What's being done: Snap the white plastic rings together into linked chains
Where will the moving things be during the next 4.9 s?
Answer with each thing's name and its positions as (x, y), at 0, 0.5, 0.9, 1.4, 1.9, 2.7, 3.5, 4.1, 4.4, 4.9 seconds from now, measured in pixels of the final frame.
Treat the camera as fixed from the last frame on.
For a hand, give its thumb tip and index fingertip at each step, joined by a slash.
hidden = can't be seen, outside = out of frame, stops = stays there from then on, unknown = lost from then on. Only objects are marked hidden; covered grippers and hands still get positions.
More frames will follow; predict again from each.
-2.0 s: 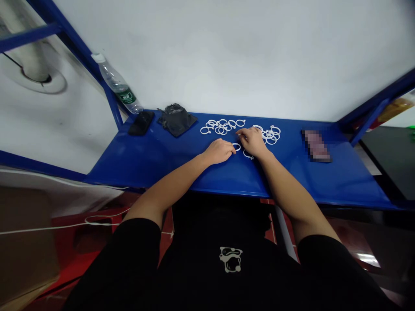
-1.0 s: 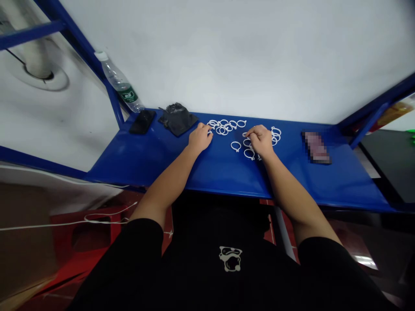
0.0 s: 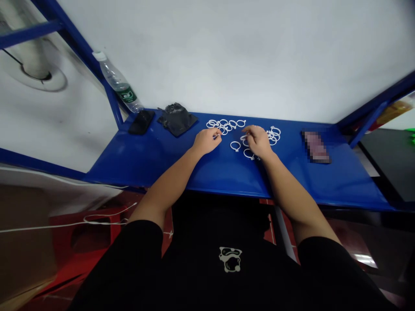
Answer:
white plastic ring: hidden hidden hidden hidden hidden hidden (239, 130) (251, 124) (248, 125) (245, 128)
left hand: (217, 137)/(221, 135) (219, 139)/(226, 138) (220, 140)/(227, 141) (230, 152)/(237, 156) (225, 135)/(227, 136) (221, 140)/(221, 132) (223, 139)/(224, 136) (223, 140)/(226, 140) (221, 133)/(225, 130) (217, 132)/(223, 129)
right hand: (248, 136)/(238, 133) (245, 138)/(237, 137) (241, 123)/(242, 120) (226, 130)/(223, 120) unknown

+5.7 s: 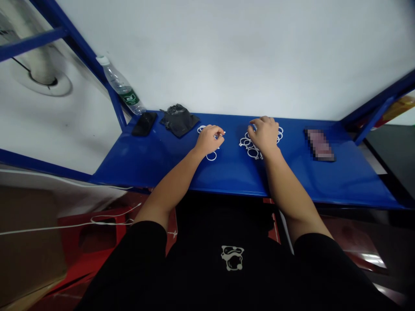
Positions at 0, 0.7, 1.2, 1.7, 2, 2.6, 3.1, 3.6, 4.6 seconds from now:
white plastic ring: hidden hidden hidden (224, 137) (227, 140) (233, 138) (239, 127) (241, 131) (236, 133)
left hand: (218, 136)/(223, 136) (220, 135)/(227, 132) (214, 136)/(215, 133) (218, 138)/(223, 137) (215, 136)/(223, 134) (218, 136)/(221, 136) (217, 131)/(222, 130) (216, 135)/(223, 138) (227, 139)/(232, 135)
right hand: (250, 126)/(248, 124) (232, 135)/(227, 134) (239, 138)/(231, 132) (231, 138)/(229, 132) (226, 143)/(223, 138) (234, 135)/(226, 130) (238, 125)/(236, 122) (241, 126)/(237, 125) (242, 132)/(239, 135)

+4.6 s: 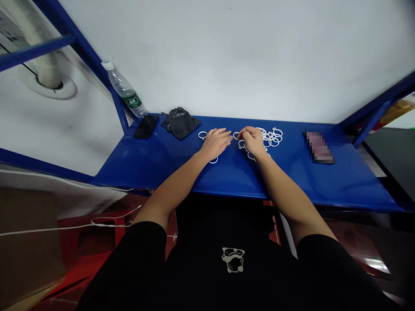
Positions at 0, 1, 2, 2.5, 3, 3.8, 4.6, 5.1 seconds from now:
white plastic ring: (219, 146) (219, 146) (227, 144) (235, 139) (236, 139) (236, 139) (236, 139) hidden
left hand: (228, 141)/(233, 137) (212, 137)/(212, 134) (214, 133)/(218, 131) (215, 135)/(221, 132) (216, 136)/(222, 133) (214, 137)/(222, 138) (216, 139)/(214, 135) (213, 150)/(213, 146)
right hand: (243, 134)/(239, 137) (245, 136)/(244, 131) (229, 146)/(222, 145) (238, 133)/(233, 132) (244, 132)/(236, 132) (238, 138)/(231, 135) (241, 131)/(238, 128) (230, 144)/(228, 142)

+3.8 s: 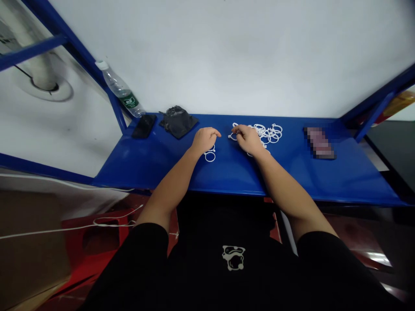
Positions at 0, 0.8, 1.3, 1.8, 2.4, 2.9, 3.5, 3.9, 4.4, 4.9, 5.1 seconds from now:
white plastic ring: (209, 156) (209, 156) (211, 151) (218, 147) (218, 139) (217, 135) (218, 137) (216, 139) (220, 139) (224, 140) (225, 138)
white plastic ring: (210, 148) (210, 148) (214, 142) (224, 141) (228, 141) (233, 134) (234, 131) (236, 132) hidden hidden hidden
left hand: (212, 135)/(220, 136) (214, 137)/(212, 133) (212, 149)/(211, 144) (218, 143)/(223, 141) (215, 136)/(217, 134) (216, 133)/(221, 130) (215, 137)/(219, 138) (212, 135)/(220, 136) (216, 134)/(225, 130) (217, 137)/(226, 138) (218, 136)/(228, 133)
right hand: (237, 135)/(230, 132) (240, 128)/(237, 125) (229, 142)/(227, 140) (228, 145)/(219, 140) (229, 141)/(223, 140) (232, 135)/(227, 134) (238, 134)/(230, 137) (253, 127)/(244, 117) (224, 141)/(220, 139) (228, 143)/(226, 142) (229, 140)/(228, 140)

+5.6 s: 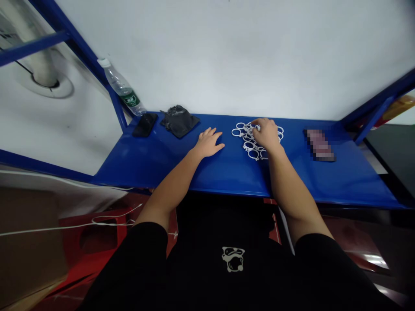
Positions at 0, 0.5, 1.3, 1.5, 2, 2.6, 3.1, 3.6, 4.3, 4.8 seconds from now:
white plastic ring: (236, 132) (236, 132) (225, 136) (226, 136) (226, 138) (227, 136) (227, 141) (227, 137) (212, 137) (201, 136)
white plastic ring: hidden hidden hidden hidden hidden hidden hidden (240, 127) (240, 126) (226, 136)
left hand: (223, 144)/(222, 134) (223, 146)/(221, 136) (224, 138)/(226, 136) (224, 137)/(225, 135) (225, 135)/(226, 136) (225, 135)/(225, 137) (226, 138)/(225, 141) (226, 138)/(227, 134) (212, 132)/(208, 133) (225, 144)/(226, 134)
right hand: (251, 128)/(248, 124) (237, 139)/(236, 135) (229, 137)/(225, 136) (228, 138)/(225, 137) (227, 135)/(225, 137) (228, 137)/(224, 137) (227, 138)/(226, 140) (227, 136)/(225, 135) (239, 137)/(235, 129) (230, 141)/(222, 140)

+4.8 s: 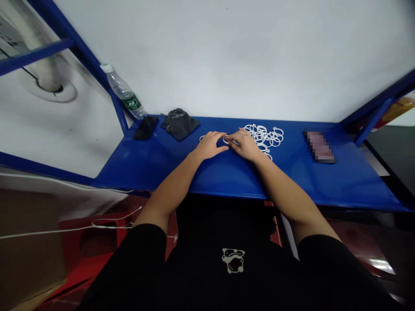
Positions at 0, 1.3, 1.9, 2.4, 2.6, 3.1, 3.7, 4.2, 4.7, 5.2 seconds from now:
white plastic ring: (226, 138) (225, 139) (221, 142) (210, 140) (211, 139) hidden hidden hidden hidden hidden
white plastic ring: hidden hidden (237, 140) (239, 141) (239, 140) (232, 138) (228, 142) (226, 138) (213, 137) (217, 136)
left hand: (226, 146)/(227, 136) (227, 141)/(227, 140) (220, 139)/(221, 140) (208, 138)/(210, 135) (208, 136)/(210, 131) (220, 136)/(222, 134) (226, 141)/(226, 145) (222, 137)/(222, 138) (208, 134)/(209, 136) (216, 137)/(215, 134)
right hand: (230, 143)/(222, 142) (228, 141)/(224, 142) (235, 137)/(232, 138) (246, 142)/(235, 140) (244, 142)/(234, 141) (232, 139)/(225, 139) (230, 141)/(226, 143) (238, 136)/(234, 131) (253, 134)/(245, 127) (251, 133)/(245, 128)

